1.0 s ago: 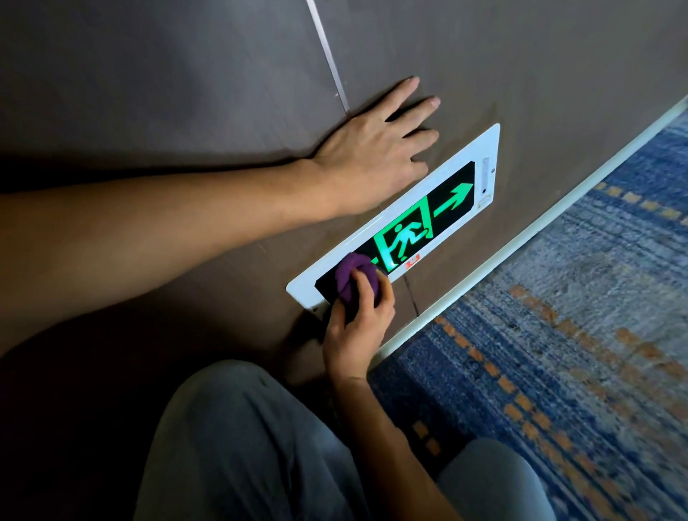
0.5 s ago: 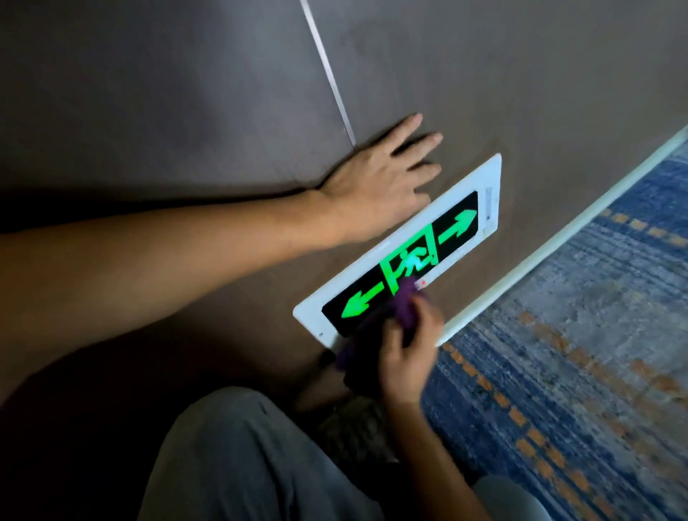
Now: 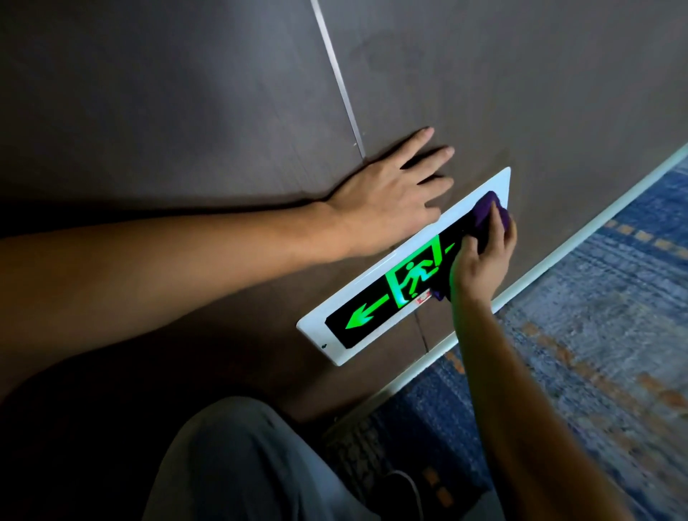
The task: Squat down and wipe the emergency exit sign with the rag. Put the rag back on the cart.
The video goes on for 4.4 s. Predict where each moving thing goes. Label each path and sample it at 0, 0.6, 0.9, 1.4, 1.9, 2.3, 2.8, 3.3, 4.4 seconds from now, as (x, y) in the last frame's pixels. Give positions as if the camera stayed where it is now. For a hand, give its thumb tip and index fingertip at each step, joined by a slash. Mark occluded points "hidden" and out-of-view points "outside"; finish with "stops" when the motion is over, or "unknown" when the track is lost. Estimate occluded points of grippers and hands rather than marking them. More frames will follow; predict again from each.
purple rag: (478, 228) (356, 322) (352, 354) (399, 345) (356, 324) (476, 242) (508, 313) (566, 358) hidden
left hand: (411, 211)/(422, 200) (404, 212)/(416, 204) (402, 211)/(416, 207) (400, 213)/(420, 206) (405, 213)/(417, 206) (410, 214)/(424, 207) (453, 254)/(462, 242) (591, 324)/(585, 323) unknown
right hand: (472, 239)/(491, 206) (348, 345)/(348, 309) (339, 380)/(335, 340) (404, 364)/(416, 329) (348, 337)/(350, 303) (477, 251)/(486, 218) (511, 301)/(560, 274) (561, 349)/(621, 298) unknown

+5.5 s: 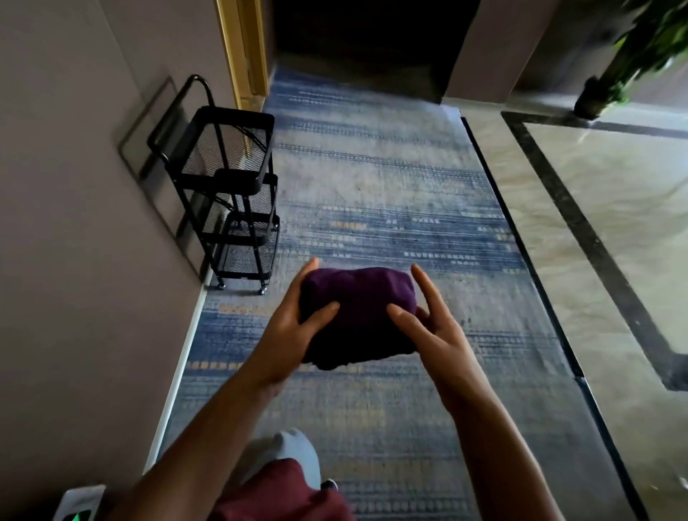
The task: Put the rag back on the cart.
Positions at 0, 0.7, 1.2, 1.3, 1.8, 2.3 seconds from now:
purple rag: (358, 315) (363, 135) (304, 100) (287, 100) (231, 138) (234, 155)
left hand: (339, 304)/(320, 258) (358, 126)/(338, 98) (291, 101)/(285, 85) (275, 105)/(271, 88) (230, 142)/(213, 136) (232, 159)/(218, 156)
right hand: (390, 311)/(413, 263) (380, 139)/(385, 118) (313, 96)/(307, 72) (296, 96)/(283, 73) (236, 131)/(220, 125) (244, 150)/(229, 142)

